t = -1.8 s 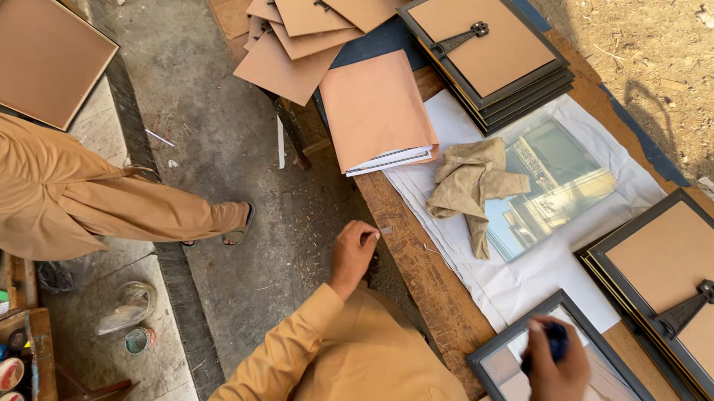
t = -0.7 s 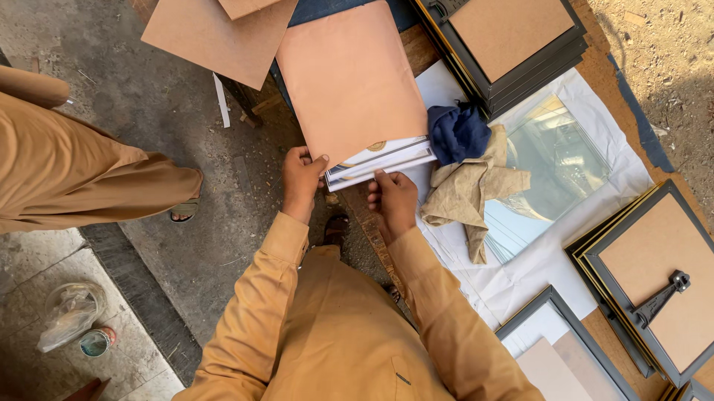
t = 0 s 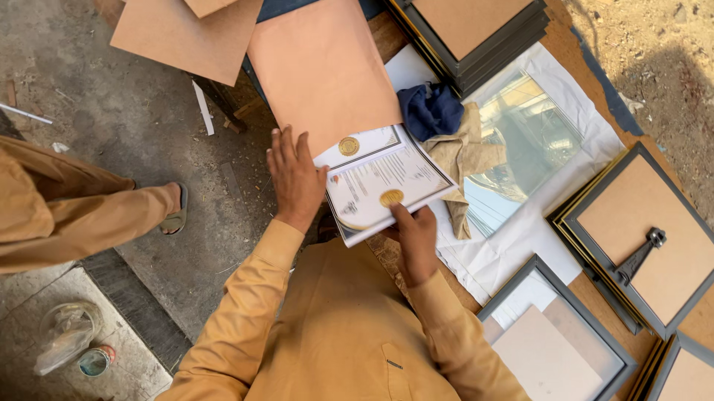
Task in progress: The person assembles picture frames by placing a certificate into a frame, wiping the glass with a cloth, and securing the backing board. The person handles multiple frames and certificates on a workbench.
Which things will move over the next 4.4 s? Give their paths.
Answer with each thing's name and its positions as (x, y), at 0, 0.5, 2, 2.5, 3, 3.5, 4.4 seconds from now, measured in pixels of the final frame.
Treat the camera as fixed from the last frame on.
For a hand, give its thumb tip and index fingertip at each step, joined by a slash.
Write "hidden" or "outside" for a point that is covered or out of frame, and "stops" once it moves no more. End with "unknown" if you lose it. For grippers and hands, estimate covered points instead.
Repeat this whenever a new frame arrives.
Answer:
beige cloth: (464, 159) (464, 159) (464, 159) (464, 159) (456, 193) (458, 199) (447, 206)
certificate with gold seal: (388, 187) (594, 392) (578, 389) (577, 375) stops
black picture frame: (549, 338) (549, 338) (562, 378) (559, 367) (559, 367) (559, 367) hidden
peach paper envelope: (324, 72) (314, 103) (314, 103) (314, 103) (325, 96) (324, 116) (324, 116)
left hand: (328, 169)/(301, 134) (462, 247)/(462, 256) (510, 345)/(504, 326) (390, 235)/(386, 232) (331, 168)/(321, 153) outside (503, 387)/(491, 387)
right hand: (395, 206)/(393, 198) outside outside (498, 290)/(515, 269) (450, 238)/(452, 212) (448, 253)/(459, 224) outside

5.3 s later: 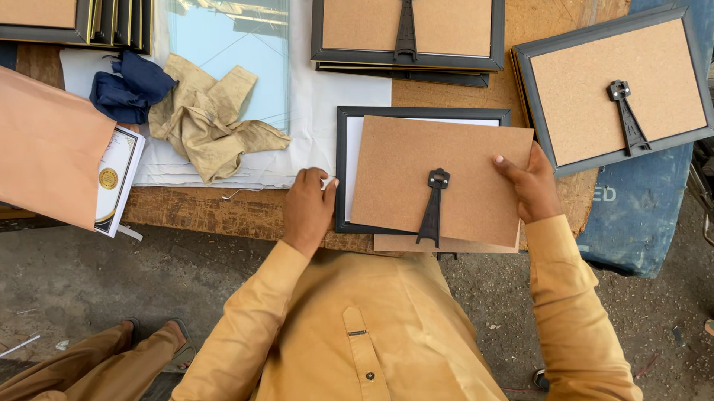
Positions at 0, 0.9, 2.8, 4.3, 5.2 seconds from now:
black picture frame: (422, 172) (421, 170) (597, 95) (579, 111) (579, 111)
brown backing board with stand: (440, 182) (421, 169) (601, 91) (582, 108) (582, 108)
brown backing board with stand: hidden hidden hidden outside (228, 118)
left hand: (338, 184)/(325, 182) (351, 176)/(332, 173) (370, 164)/(363, 171) outside outside
right hand: (496, 158)/(509, 137) (463, 182)/(486, 149) (637, 89)/(643, 71) (245, 136)/(248, 136) (305, 119)/(327, 85)

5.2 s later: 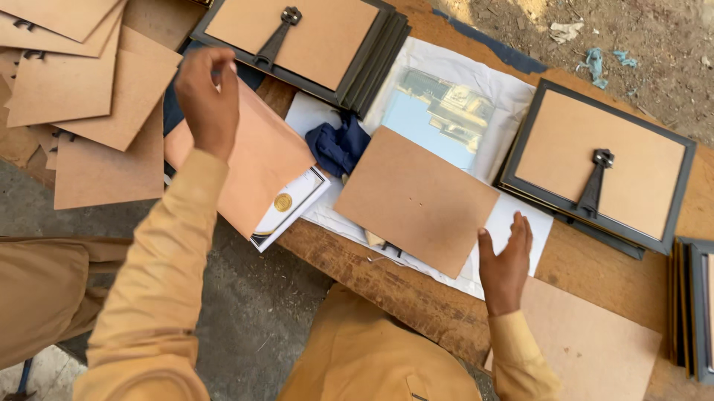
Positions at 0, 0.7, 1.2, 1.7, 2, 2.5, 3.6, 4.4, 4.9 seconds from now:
beige cloth: (375, 238) (375, 238) (375, 238) (375, 238) (375, 238) (375, 238) (375, 238) (375, 238) (383, 145)
brown backing board with stand: (416, 200) (416, 200) (416, 200) (416, 200) (416, 200) (416, 200) (356, 216) (370, 203) (370, 203)
black picture frame: hidden hidden hidden (323, 15) (586, 300) (579, 340) (561, 348) stops
clear glass pane: hidden hidden hidden hidden hidden (444, 130) (432, 145) (441, 305) (464, 322)
right hand: (482, 230)/(514, 212) (504, 281)/(520, 279) (463, 217)/(470, 206) (473, 211)/(484, 190) (622, 336)/(611, 314) (550, 290)/(548, 279) (461, 147)/(475, 150) (479, 284)/(478, 281) (413, 146)/(383, 130)

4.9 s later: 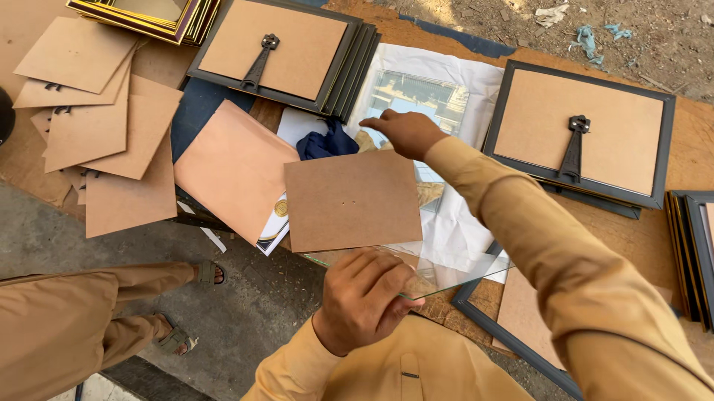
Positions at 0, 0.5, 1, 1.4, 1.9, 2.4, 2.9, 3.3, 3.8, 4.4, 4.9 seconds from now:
beige cloth: (370, 143) (379, 134) (613, 72) (609, 265) (523, 284) (483, 273) (483, 242) (546, 294) (487, 312) (463, 264) (471, 318)
clear glass pane: (407, 262) (398, 265) (431, 268) (483, 270) (491, 270) (463, 257) (418, 250) (481, 265) (518, 288) (431, 258) (494, 285)
left hand: (426, 302)/(403, 268) (440, 291)/(395, 275) (450, 263)/(408, 264) (483, 256)/(453, 253) (515, 252)/(504, 228) (489, 239)/(488, 224) (354, 212)/(376, 211) (464, 252)/(452, 218) (504, 272)/(515, 254) (378, 229)/(385, 226) (509, 282)/(498, 262)
right hand: (394, 137)/(364, 127) (386, 133)/(395, 123) (664, 76)/(653, 78) (682, 244)/(654, 241) (503, 267)/(500, 253) (490, 276)/(492, 256) (486, 249)/(489, 235) (525, 268)/(522, 254) (505, 311)/(507, 286) (448, 274)/(457, 253) (458, 307)/(460, 278)

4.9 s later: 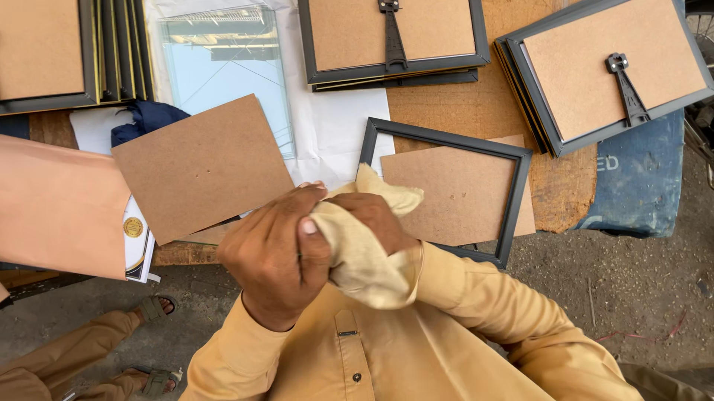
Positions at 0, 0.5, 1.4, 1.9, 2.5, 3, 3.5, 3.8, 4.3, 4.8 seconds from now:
beige cloth: (366, 239) (413, 143) (299, 179) (345, 254) (287, 236) (305, 171) (288, 153) (311, 297) (502, 274) (500, 251)
clear glass pane: (290, 223) (249, 201) (239, 247) (236, 287) (252, 238) (226, 216) (212, 251) (186, 221) (419, 219) (438, 193)
left hand: (303, 212)/(307, 191) (199, 214)/(204, 172) (123, 279)/(161, 216) (122, 338)/(66, 273) (220, 265)/(223, 205) (128, 238)/(149, 188) (109, 264)/(126, 214) (62, 262)/(96, 209) (345, 148)/(388, 140) (353, 179)/(346, 178)
right hand: (316, 247)/(304, 218) (379, 171)/(373, 172) (287, 211)/(277, 189) (322, 274)/(307, 238) (304, 234)/(294, 216) (312, 214)/(304, 192) (253, 195)/(245, 184) (334, 299)/(318, 288) (506, 246)/(499, 226) (512, 228)/(508, 223)

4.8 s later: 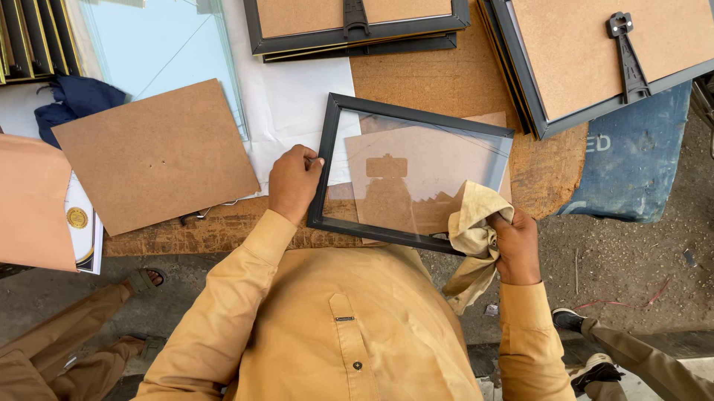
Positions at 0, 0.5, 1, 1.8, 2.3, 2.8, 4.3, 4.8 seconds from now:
beige cloth: (476, 236) (531, 226) (469, 218) (492, 142) (476, 133) stops
brown backing board with stand: (156, 157) (156, 157) (156, 157) (156, 157) (156, 157) (183, 145) (165, 154) (165, 154)
black picture frame: (409, 176) (407, 170) (390, 173) (373, 163) stops
clear glass pane: (409, 176) (407, 170) (390, 172) (379, 161) (402, 154) (402, 154) (402, 154) (312, 150)
certificate with gold seal: hidden hidden hidden (76, 224) (62, 213) (76, 204) (298, 229) (405, 179)
peach paper envelope: (35, 203) (35, 203) (35, 203) (35, 203) (35, 203) (25, 194) (8, 206) (8, 206)
left hand: (318, 160)/(310, 158) (328, 172)/(312, 156) (318, 178)/(305, 162) (311, 197)/(295, 182) (109, 222)/(97, 221) (100, 243)/(85, 234) (85, 284)/(100, 278) (308, 200)/(280, 188)
right hand: (491, 212)/(487, 206) (542, 213)/(544, 195) (478, 204)/(488, 188) (511, 160)/(522, 129) (228, 199)/(221, 182) (153, 217)/(114, 188) (384, 265)/(386, 267) (474, 197)/(475, 196)

